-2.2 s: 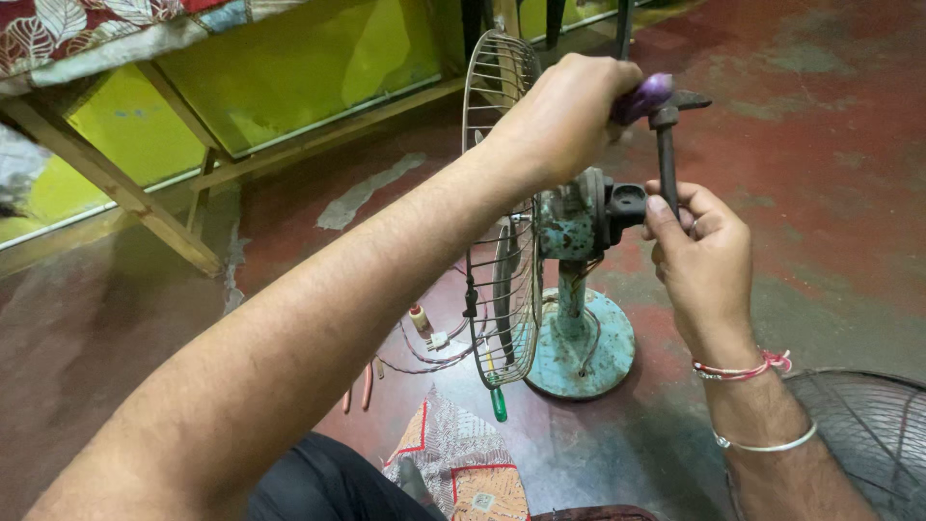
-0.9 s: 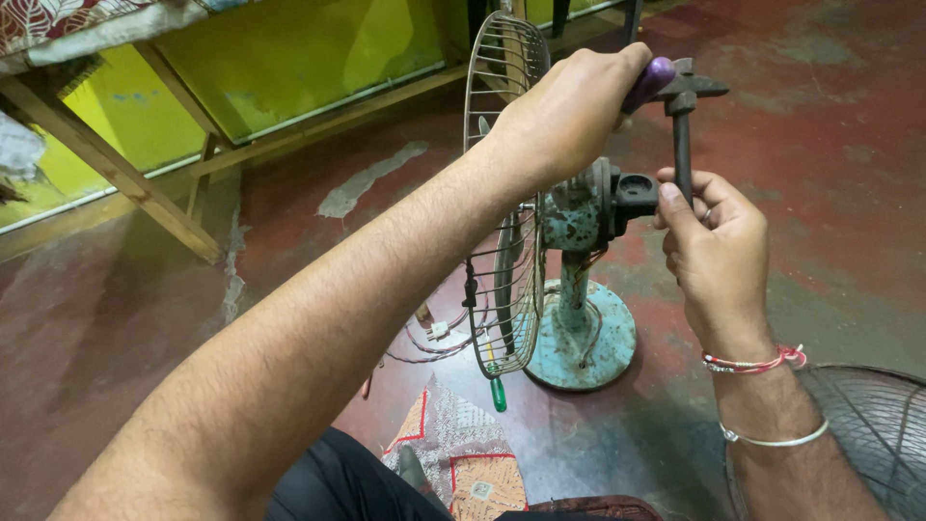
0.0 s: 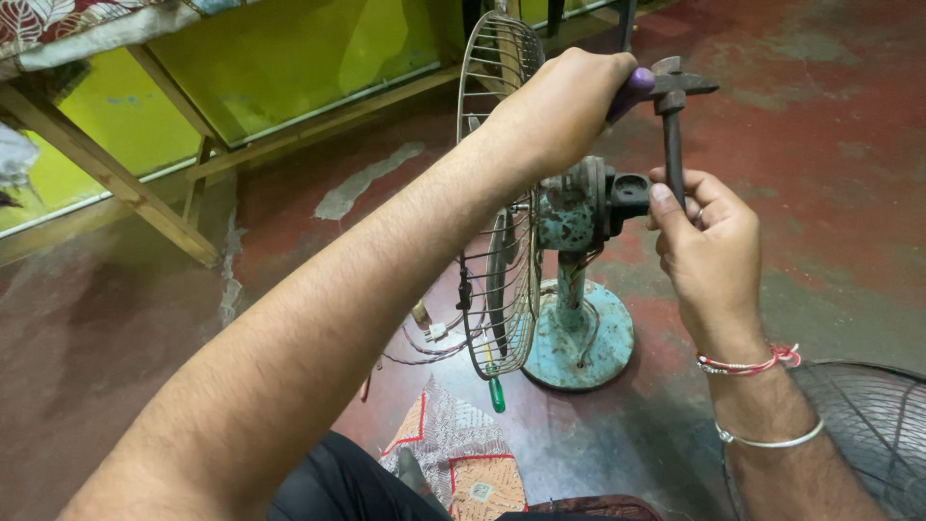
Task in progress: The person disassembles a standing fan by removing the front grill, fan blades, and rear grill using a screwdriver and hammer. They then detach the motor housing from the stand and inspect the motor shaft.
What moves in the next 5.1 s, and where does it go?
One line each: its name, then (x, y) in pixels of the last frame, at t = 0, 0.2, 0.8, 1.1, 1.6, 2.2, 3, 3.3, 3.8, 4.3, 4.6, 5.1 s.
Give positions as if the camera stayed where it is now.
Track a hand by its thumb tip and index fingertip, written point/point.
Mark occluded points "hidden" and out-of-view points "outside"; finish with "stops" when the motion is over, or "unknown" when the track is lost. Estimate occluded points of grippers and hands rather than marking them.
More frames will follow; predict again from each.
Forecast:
small metal hammer: (673, 142) (672, 142) (728, 103) (689, 126) (714, 113) outside (883, 63) (733, 112) (769, 104) (924, 58) (750, 104) (716, 116)
purple-handled screwdriver: (628, 95) (629, 94) (612, 97) (613, 97) (613, 95) (617, 101) (617, 104) (614, 102) (616, 99) (618, 100) (606, 97) (608, 102)
left hand: (622, 102)/(623, 87) (609, 117)/(625, 84) (594, 126)/(600, 103) (601, 127)/(600, 101) (600, 124)/(591, 104) (608, 132)/(593, 112) (607, 133)/(596, 114) (602, 131)/(591, 114) (602, 128)/(599, 105) (606, 125)/(598, 109) (594, 122)/(589, 104) (599, 127)/(590, 111)
right hand: (657, 190)/(652, 178) (656, 192)/(652, 180) (737, 155)/(730, 126) (706, 168)/(704, 140) (731, 159)/(739, 114) (852, 125)/(859, 86) (857, 110)/(856, 77) (743, 141)/(750, 124) (773, 147)/(778, 120) (873, 122)/(869, 83) (760, 151)/(764, 123) (729, 155)/(735, 131)

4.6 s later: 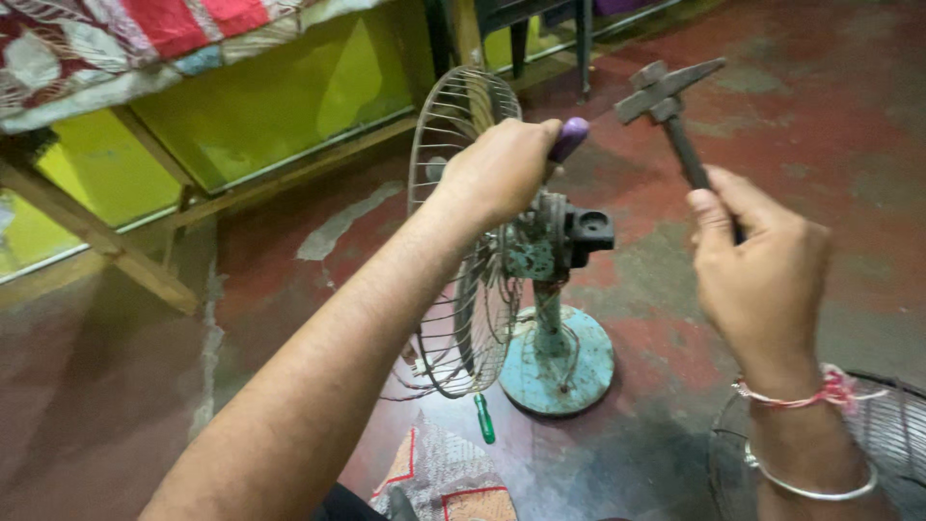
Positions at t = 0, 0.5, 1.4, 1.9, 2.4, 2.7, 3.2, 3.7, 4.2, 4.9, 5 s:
small metal hammer: (684, 152) (657, 162) (649, 168) (672, 163) (659, 160) (653, 165) (652, 156) (680, 140) (643, 176) (601, 317) (605, 321)
purple-handled screwdriver: (564, 143) (566, 147) (569, 149) (567, 148) (570, 149) (567, 150) (571, 144) (570, 147) (576, 102) (563, 301) (577, 304)
left hand: (554, 166)/(550, 149) (560, 170)/(551, 155) (560, 175)/(553, 153) (560, 173)/(552, 153) (563, 172)/(555, 154) (562, 171)/(553, 157) (555, 166)/(558, 150) (564, 176)/(559, 152) (586, 129)/(573, 100) (574, 291)/(557, 279) (592, 317)/(575, 308)
right hand: (697, 193)/(698, 168) (672, 196)/(675, 174) (663, 196)/(668, 179) (690, 200)/(691, 178) (672, 193)/(676, 167) (663, 192)/(668, 169) (668, 200)/(675, 174) (684, 184)/(680, 157) (619, 229)/(629, 199) (591, 344)/(599, 346) (598, 350)/(599, 355)

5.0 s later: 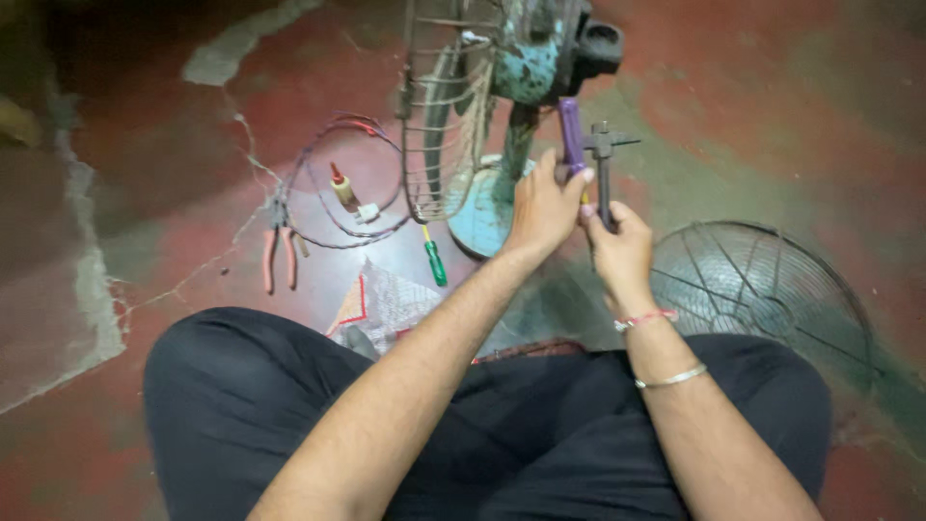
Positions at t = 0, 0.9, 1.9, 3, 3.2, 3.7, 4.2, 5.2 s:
small metal hammer: (603, 174) (478, 264) (411, 238) stops
purple-handled screwdriver: (576, 156) (458, 251) (390, 231) stops
grey four-blade fan propeller: (451, 65) (451, 65) (451, 65) (451, 65) (451, 65) (527, 117) (524, 115) (534, 115)
left hand: (587, 172)/(567, 163) (477, 266)/(472, 277) (381, 246)/(386, 248) (524, 212)/(524, 209) (517, 213)/(511, 206) (491, 136)/(469, 123) (504, 134)/(496, 116) (504, 117)/(506, 127)
right hand: (585, 208)/(584, 214) (465, 281)/(461, 281) (414, 247)/(418, 241) (558, 188)/(585, 152) (636, 173)/(635, 142) (720, 138)/(769, 125) (547, 146)/(568, 116) (544, 119)/(550, 114)

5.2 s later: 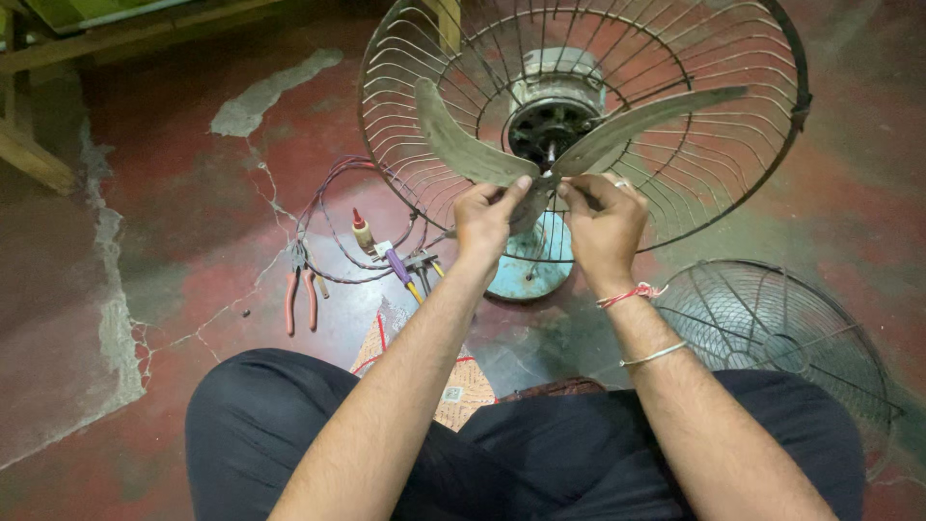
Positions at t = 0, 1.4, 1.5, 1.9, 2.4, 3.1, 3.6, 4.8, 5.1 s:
grey four-blade fan propeller: (548, 177) (832, 323) (818, 339) (828, 344) (902, 301) (795, 337) (794, 333) (781, 343) (781, 343)
left hand: (525, 181)/(526, 188) (760, 331)/(769, 308) (758, 339)/(762, 312) (772, 345)/(783, 327) (849, 269)/(844, 265) (718, 328)/(711, 312) (703, 330)/(699, 308) (481, 200)/(451, 152) (477, 211)/(443, 155)
right hand: (565, 186)/(571, 181) (835, 338)/(849, 334) (816, 355)/(838, 348) (831, 370)/(856, 358) outside (784, 380)/(816, 372) (793, 372)/(816, 367) (588, 223)/(624, 183) (581, 218)/(610, 177)

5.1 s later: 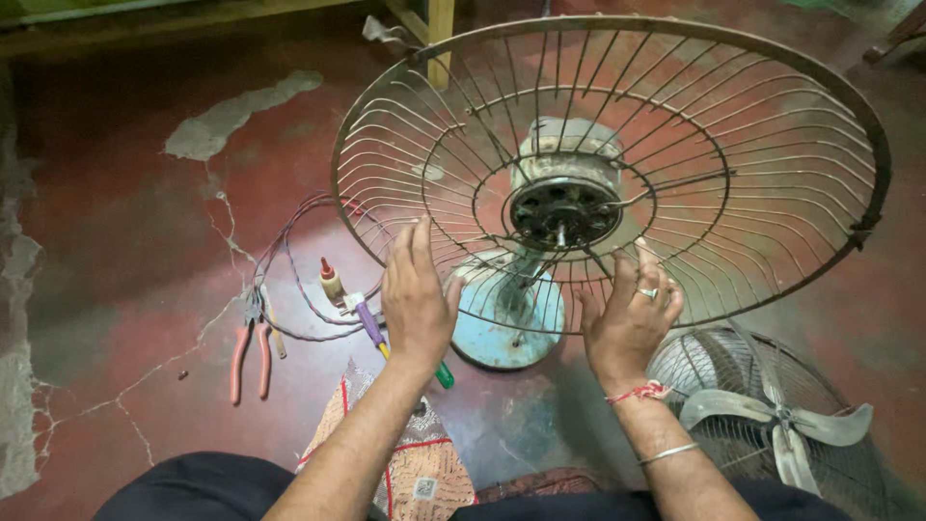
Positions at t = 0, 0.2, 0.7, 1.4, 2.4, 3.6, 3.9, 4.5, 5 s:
green-handled screwdriver: (441, 372) (441, 372) (441, 372) (441, 372) (447, 375) (603, 353) (624, 341) (596, 341) (618, 340)
blue fan with wire rear grill: (564, 205) (557, 200) (560, 187) (583, 192) stops
left hand: (460, 281)/(422, 216) (451, 274)/(421, 214) (456, 288)/(428, 216) (423, 311)/(423, 299) (450, 359)/(431, 356) (476, 342)/(475, 308) (470, 323)/(475, 277) (451, 321)/(465, 283) (473, 329)/(480, 299)
right hand: (581, 292)/(618, 251) (576, 281)/(614, 243) (580, 274)/(613, 232) (515, 384)/(529, 344) (460, 405)/(469, 352) (588, 375)/(590, 346) (605, 357)/(612, 334) (584, 353)/(598, 337) (605, 349)/(617, 324)

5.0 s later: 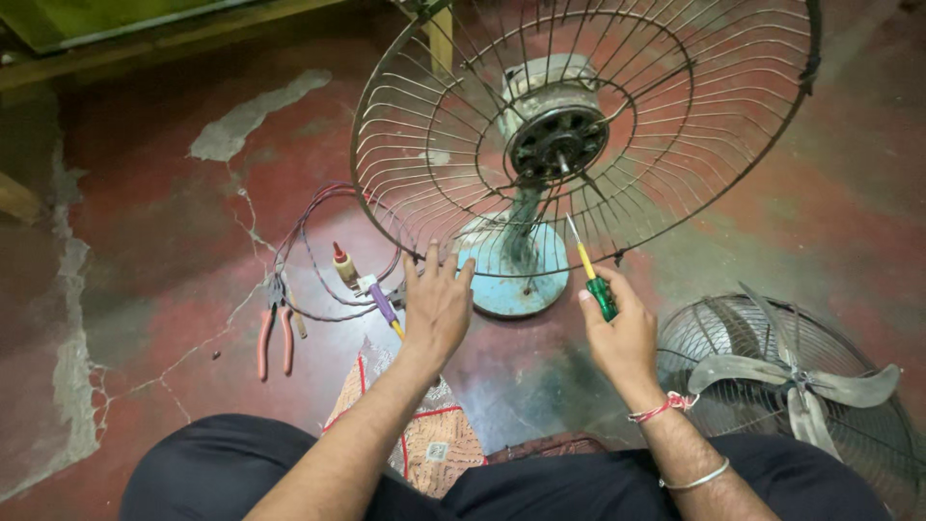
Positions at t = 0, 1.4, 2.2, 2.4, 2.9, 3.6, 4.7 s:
green-handled screwdriver: (595, 282) (561, 312) (555, 312) (545, 317) (526, 334) (514, 325) (621, 234)
blue fan with wire rear grill: (556, 139) (556, 139) (556, 139) (556, 139) (556, 139) (556, 139) (574, 146)
left hand: (461, 286)/(467, 258) (441, 281)/(448, 242) (440, 285)/(448, 246) (440, 284)/(450, 244) (439, 285)/(451, 247) (442, 290)/(453, 250) (557, 132)/(583, 88)
right hand: (584, 293)/(596, 269) (559, 318)/(568, 305) (548, 323)/(557, 310) (544, 323)/(552, 308) (530, 341)/(532, 325) (514, 333)/(521, 320) (617, 247)/(608, 232)

